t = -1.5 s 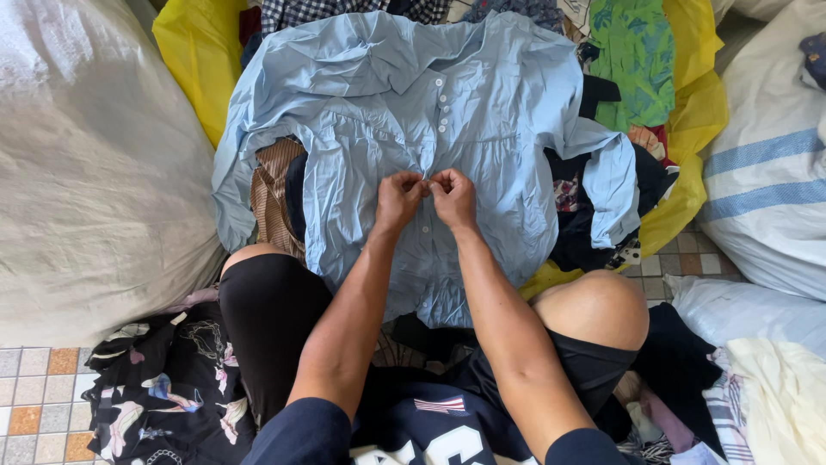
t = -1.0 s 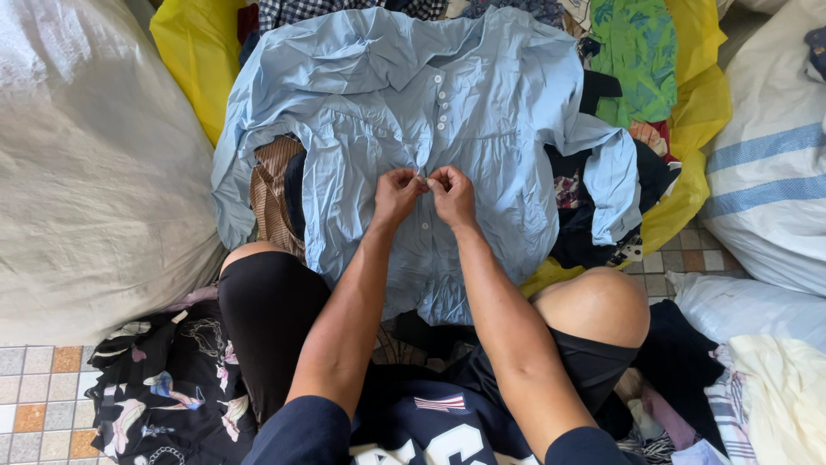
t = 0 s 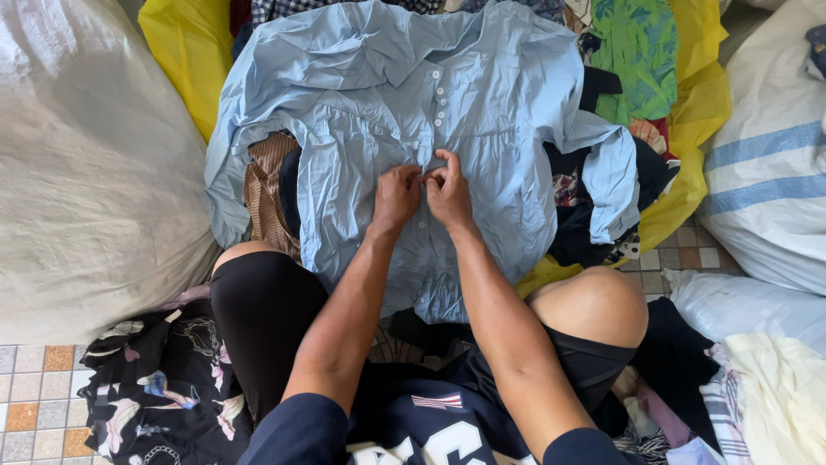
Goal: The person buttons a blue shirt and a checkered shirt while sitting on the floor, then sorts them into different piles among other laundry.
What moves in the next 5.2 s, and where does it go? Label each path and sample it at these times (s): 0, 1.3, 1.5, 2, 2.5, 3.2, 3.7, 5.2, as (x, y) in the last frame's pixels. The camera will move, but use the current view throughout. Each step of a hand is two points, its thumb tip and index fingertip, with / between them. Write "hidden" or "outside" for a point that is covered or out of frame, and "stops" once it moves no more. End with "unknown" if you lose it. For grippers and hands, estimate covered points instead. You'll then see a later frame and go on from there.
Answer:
left hand: (427, 175)/(430, 166) (423, 177)/(427, 169) (423, 175)/(430, 171) (424, 176)/(429, 175) (426, 177)/(427, 173) (427, 216)/(418, 220) (428, 180)/(424, 166) (428, 167)/(426, 170)
right hand: (427, 181)/(435, 151) (416, 170)/(420, 165) (414, 171)/(420, 168) (417, 174)/(420, 168) (414, 176)/(417, 168) (428, 164)/(430, 170) (425, 166)/(425, 171) (413, 169)/(418, 167)

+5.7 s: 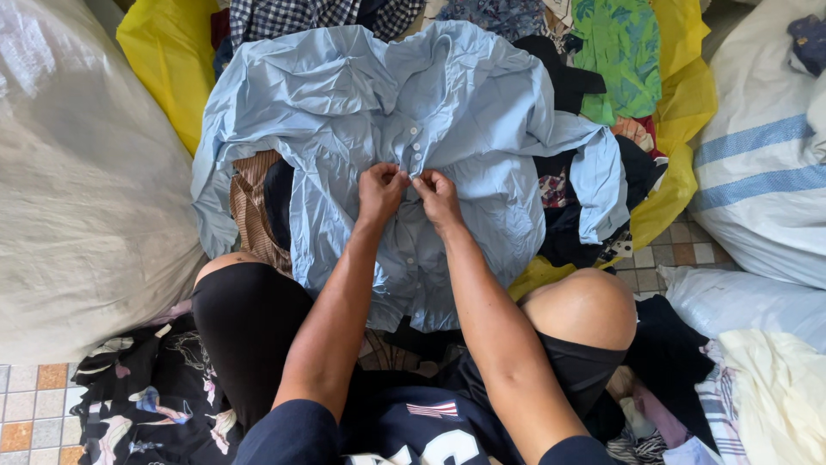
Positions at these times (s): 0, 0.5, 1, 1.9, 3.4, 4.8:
left hand: (413, 171)/(415, 170) (424, 177)/(417, 167) (422, 176)/(410, 169) (410, 173)/(409, 173) (407, 159)/(407, 154) (409, 156)/(411, 151)

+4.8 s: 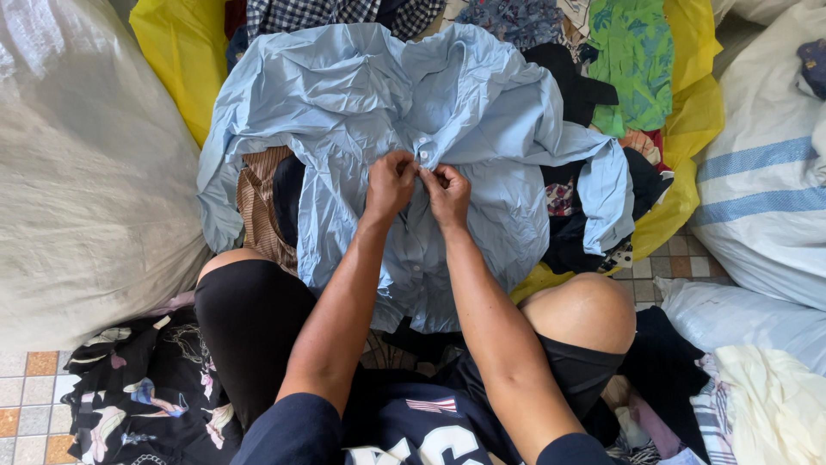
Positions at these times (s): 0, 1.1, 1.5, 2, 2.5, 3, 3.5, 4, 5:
left hand: (423, 157)/(424, 153) (425, 169)/(422, 165) (422, 168)/(422, 162) (420, 172)/(419, 167) (423, 175)/(417, 167) (411, 166)/(413, 169) (410, 165)/(410, 150) (414, 156)/(416, 151) (415, 160)/(416, 155)
right hand: (419, 162)/(422, 166) (416, 164)/(417, 166) (418, 163)/(417, 173) (416, 170)/(412, 179) (414, 169)/(408, 176) (412, 158)/(414, 172) (410, 160)/(417, 170) (415, 158)/(422, 172) (409, 162)/(415, 159)

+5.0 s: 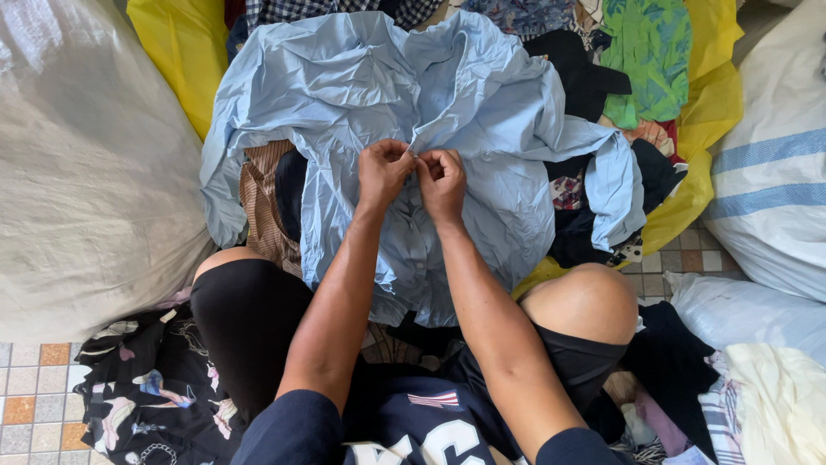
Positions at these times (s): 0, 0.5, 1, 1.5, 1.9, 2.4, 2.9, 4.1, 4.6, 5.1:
light blue button-up shirt: (421, 156) (419, 156) (420, 156) (419, 156) (421, 156) (420, 155) (423, 158) (429, 52) (432, 101) (420, 125)
left hand: (418, 153)/(419, 147) (421, 145)/(419, 146) (416, 134)/(419, 142) (425, 146)/(421, 147) (422, 144)/(421, 147) (422, 151)/(419, 141) (408, 148)/(416, 138) outside (389, 163)/(347, 104) (421, 193)/(422, 187)

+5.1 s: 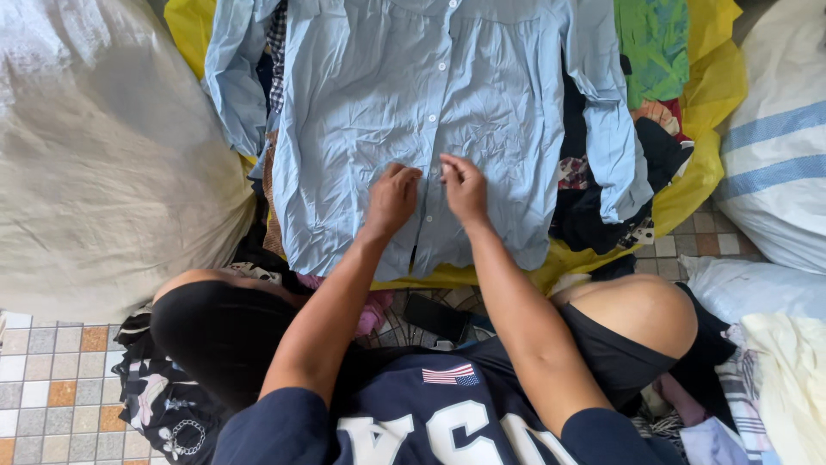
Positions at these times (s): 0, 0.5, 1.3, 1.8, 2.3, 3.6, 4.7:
left hand: (431, 174)/(431, 168) (427, 175)/(415, 173) (430, 172)/(431, 172) (430, 176)/(436, 175) (430, 180)/(429, 179) (442, 176)/(438, 171) (431, 168)/(430, 171)
right hand: (444, 164)/(440, 148) (422, 175)/(424, 168) (426, 175)/(426, 170) (423, 174)/(433, 166) (434, 178)/(429, 164) (431, 175)/(416, 141) (423, 172)/(422, 164)

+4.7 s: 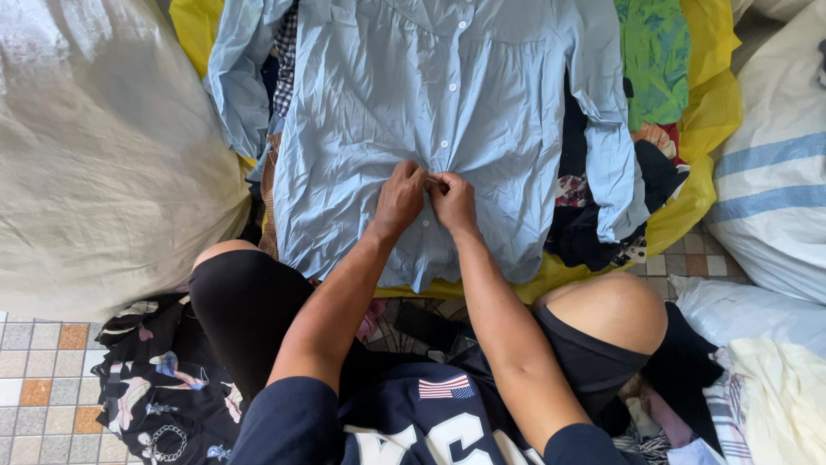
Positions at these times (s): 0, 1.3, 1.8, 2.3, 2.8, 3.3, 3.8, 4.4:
left hand: (432, 179)/(431, 182) (409, 239)/(411, 238) (414, 239)/(419, 233) (427, 239)/(421, 237) (427, 241)/(429, 238) (427, 243)/(428, 240) (426, 245)/(427, 245) (426, 241)/(420, 235)
right hand: (424, 182)/(423, 173) (426, 243)/(426, 240) (425, 246)/(420, 239) (424, 245)/(420, 238) (420, 246)/(421, 238) (421, 243)/(425, 235) (422, 243)/(426, 239) (422, 247)/(405, 210)

